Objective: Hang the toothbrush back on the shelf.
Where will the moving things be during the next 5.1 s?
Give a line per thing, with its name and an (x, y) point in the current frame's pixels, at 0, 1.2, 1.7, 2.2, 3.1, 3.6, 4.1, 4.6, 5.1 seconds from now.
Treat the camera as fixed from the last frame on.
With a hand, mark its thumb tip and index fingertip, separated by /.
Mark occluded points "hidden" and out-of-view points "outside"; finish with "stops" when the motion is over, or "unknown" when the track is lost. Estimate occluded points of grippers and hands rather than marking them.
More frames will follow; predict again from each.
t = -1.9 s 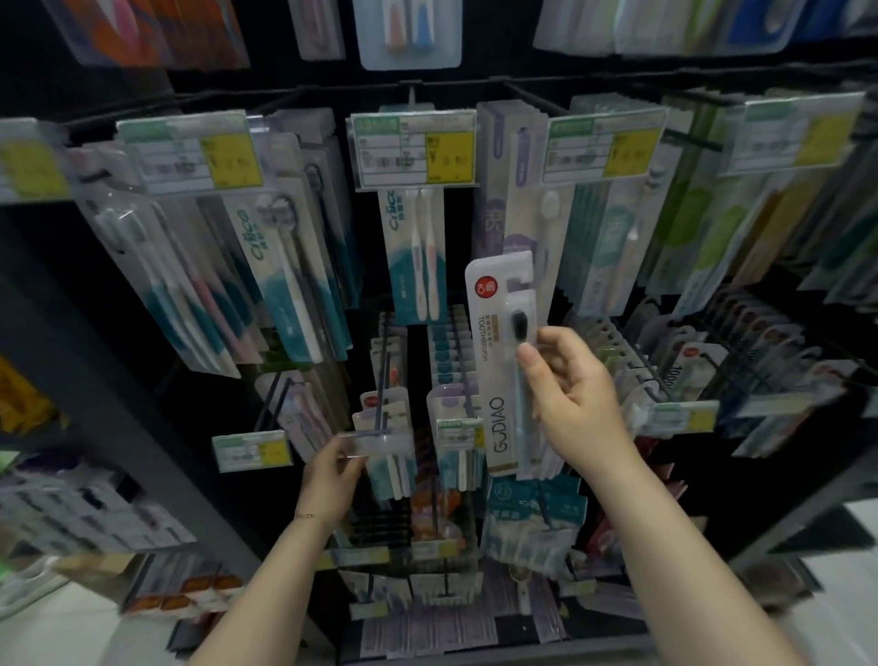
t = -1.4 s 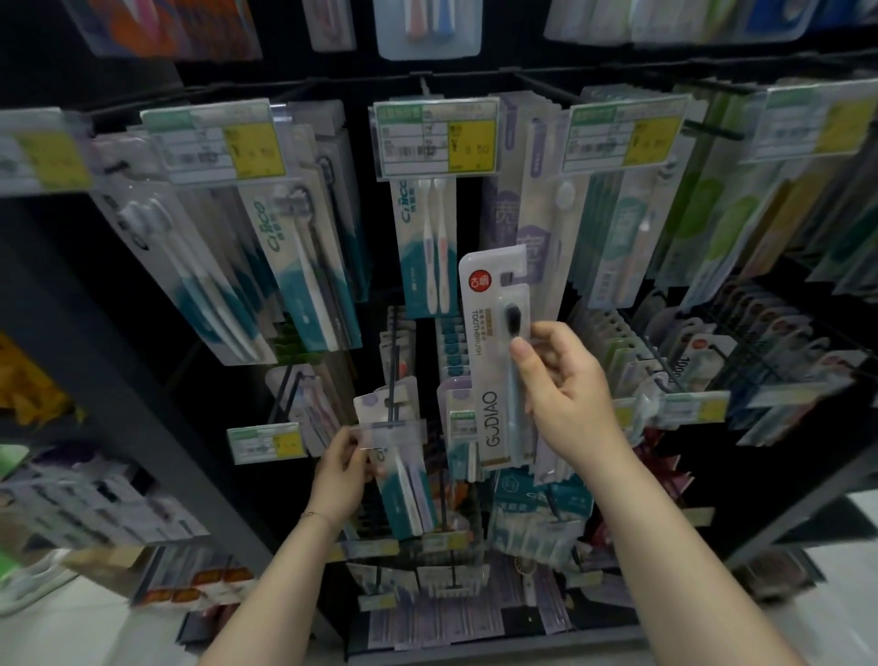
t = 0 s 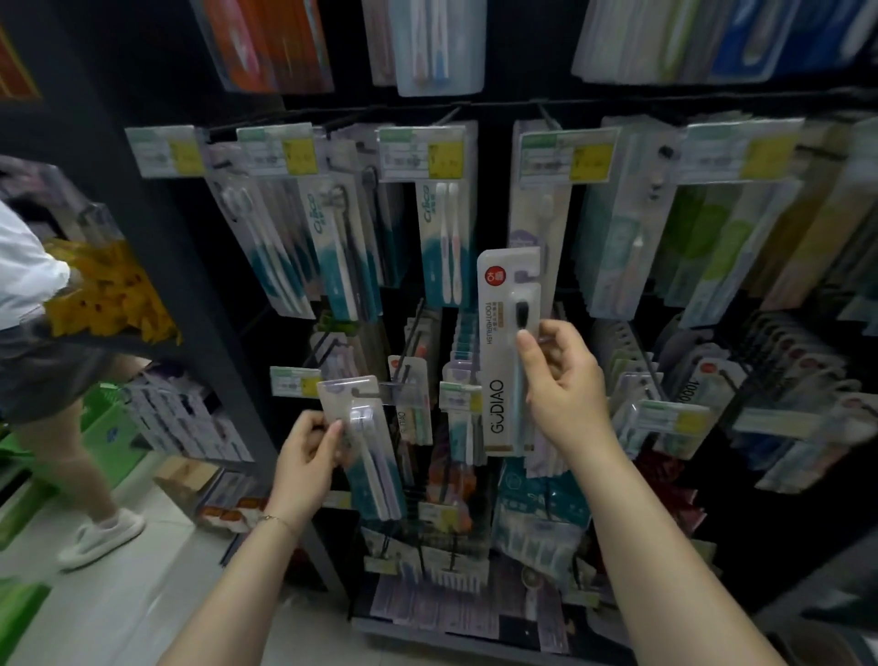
white GUDIAO black-bristle toothbrush pack: (509, 352) (584, 311) (443, 287) (414, 288) (445, 292) (497, 301) (610, 310) (703, 301) (810, 308)
teal twin pack with white and lilac toothbrushes: (364, 450) (471, 336) (345, 314) (330, 268) (332, 255) (341, 239) stops
left hand: (338, 423)/(341, 431) (445, 283)/(442, 303) (312, 265)/(317, 282) (282, 213)/(266, 205) (310, 209)/(292, 190) (368, 244)/(357, 232) (587, 307)/(584, 301) (675, 295)/(672, 298) (790, 296)/(782, 307)
right hand: (519, 331)/(518, 333) (601, 280)/(592, 290) (452, 263)/(457, 266) (421, 269)/(426, 275) (454, 272)/(455, 279) (511, 278)/(512, 282) (628, 282)/(619, 288) (732, 271)/(731, 279) (830, 289)/(847, 276)

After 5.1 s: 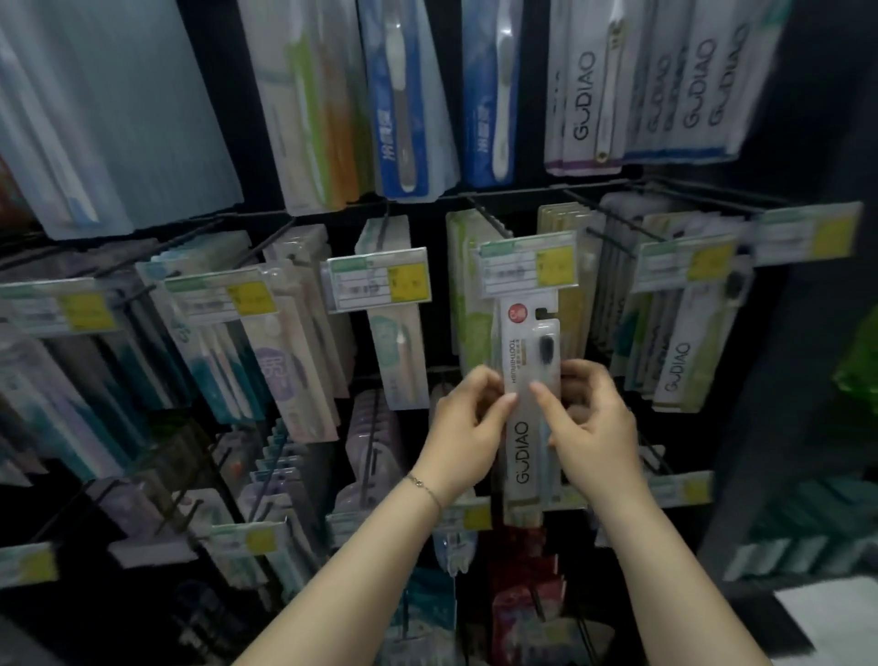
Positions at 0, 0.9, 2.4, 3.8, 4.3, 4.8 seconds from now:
white GUDIAO black-bristle toothbrush pack: (528, 398) (689, 356) (695, 314) stops
left hand: (514, 387)/(507, 400) (676, 348)/(674, 353) (685, 326)/(683, 328) (625, 307)/(621, 317) (642, 301)/(634, 307) (624, 297)/(608, 310)
right hand: (536, 381)/(553, 364) (714, 334)/(727, 315) (723, 309)/(732, 293) (674, 363)/(686, 357) (684, 360)/(697, 356) (679, 357)/(688, 357)

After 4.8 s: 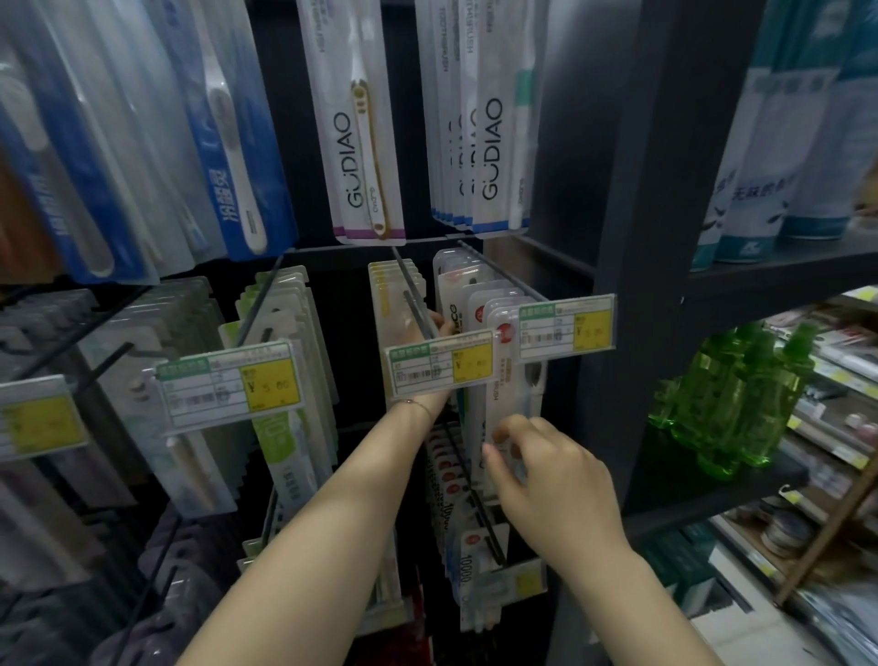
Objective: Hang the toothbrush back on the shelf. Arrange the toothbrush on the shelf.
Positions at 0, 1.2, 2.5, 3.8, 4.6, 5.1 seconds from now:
pink and teal Cnice twin toothbrush pack: hidden (382, 454) (0, 613) outside outside outside
left hand: (456, 366)/(449, 376) (344, 435)/(350, 441) outside outside outside outside
right hand: (489, 447)/(500, 446) (422, 451)/(431, 411) (35, 571)/(13, 582) outside outside outside

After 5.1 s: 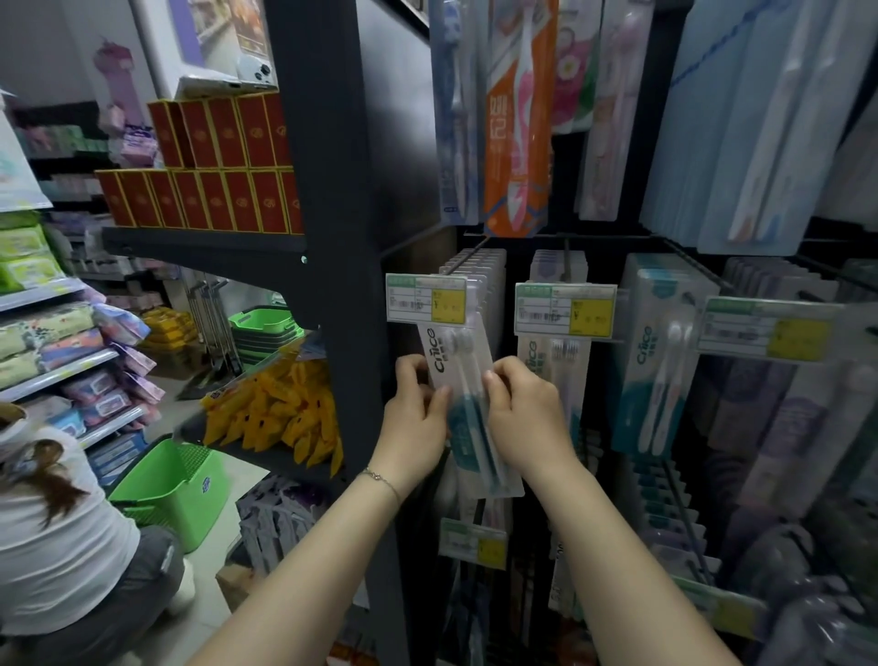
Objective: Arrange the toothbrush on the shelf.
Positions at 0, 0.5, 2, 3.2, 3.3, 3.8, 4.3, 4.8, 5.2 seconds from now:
pink and teal Cnice twin toothbrush pack: (469, 401) (452, 395) stops
left hand: (444, 381)/(434, 361) (437, 418)/(421, 397) outside outside outside outside outside outside outside
right hand: (490, 368)/(486, 386) (491, 402)/(494, 401) outside outside outside outside outside outside outside

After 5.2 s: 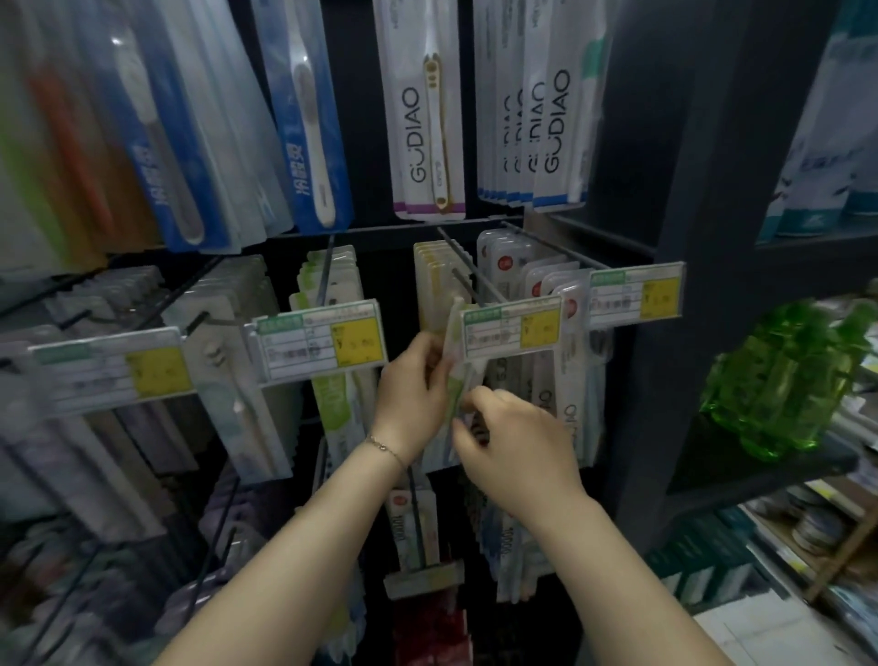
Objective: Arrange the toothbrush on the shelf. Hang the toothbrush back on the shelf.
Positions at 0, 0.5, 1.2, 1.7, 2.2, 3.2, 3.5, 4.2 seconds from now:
green-label purple toothbrush pack: (456, 382) (409, 426) (294, 484) (186, 582) (157, 634) (326, 415) (336, 398) (354, 394)
left hand: (447, 352)/(450, 350) (386, 403)/(389, 397) (253, 461)/(258, 466) (122, 572)/(132, 573) (80, 617)/(97, 605) (290, 376)/(296, 374) (297, 358)/(303, 349) (313, 359)/(317, 346)
right hand: (454, 411)/(463, 412) (446, 434)/(457, 435) (343, 481)/(345, 472) (255, 570)/(257, 564) (224, 610)/(227, 602) (348, 400)/(353, 408) (355, 386)/(358, 398) (384, 375)/(376, 379)

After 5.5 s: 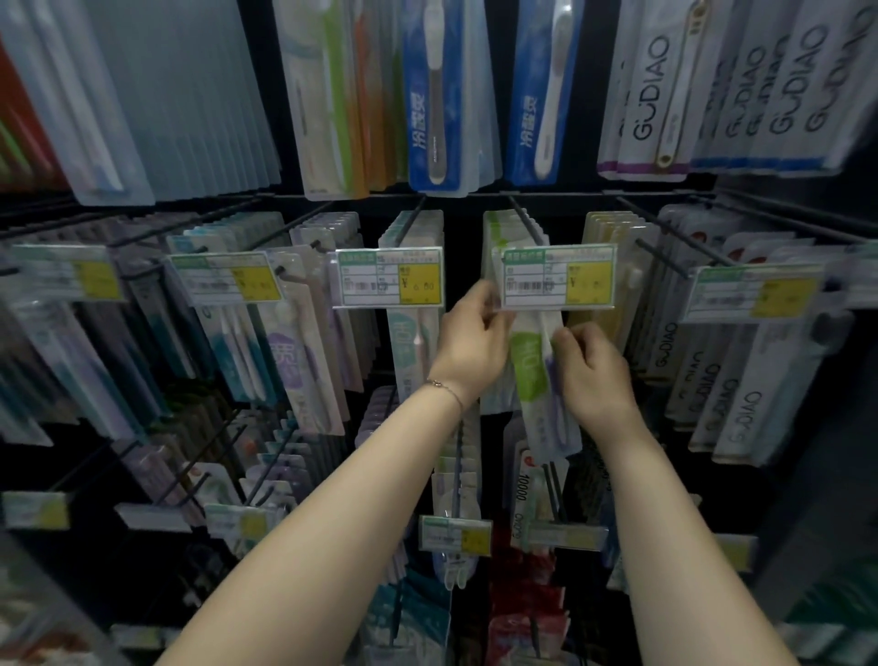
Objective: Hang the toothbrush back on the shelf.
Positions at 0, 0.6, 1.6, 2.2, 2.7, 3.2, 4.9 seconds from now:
green-label purple toothbrush pack: (538, 360) (508, 336) stops
twin pack with blue and orange toothbrushes: hidden hidden hidden hidden (656, 551) (665, 549) (583, 591)
left hand: (508, 302)/(512, 292) (494, 380)/(483, 363) (546, 587)/(549, 567) (610, 618)/(608, 591) (636, 541)/(626, 511) (640, 522)/(641, 522) (554, 551)/(562, 554)
right hand: (561, 324)/(556, 341) (543, 390)/(550, 387) (581, 583)/(592, 577) (624, 595)/(625, 580) (656, 566)/(654, 557) (678, 561)/(658, 543) unknown

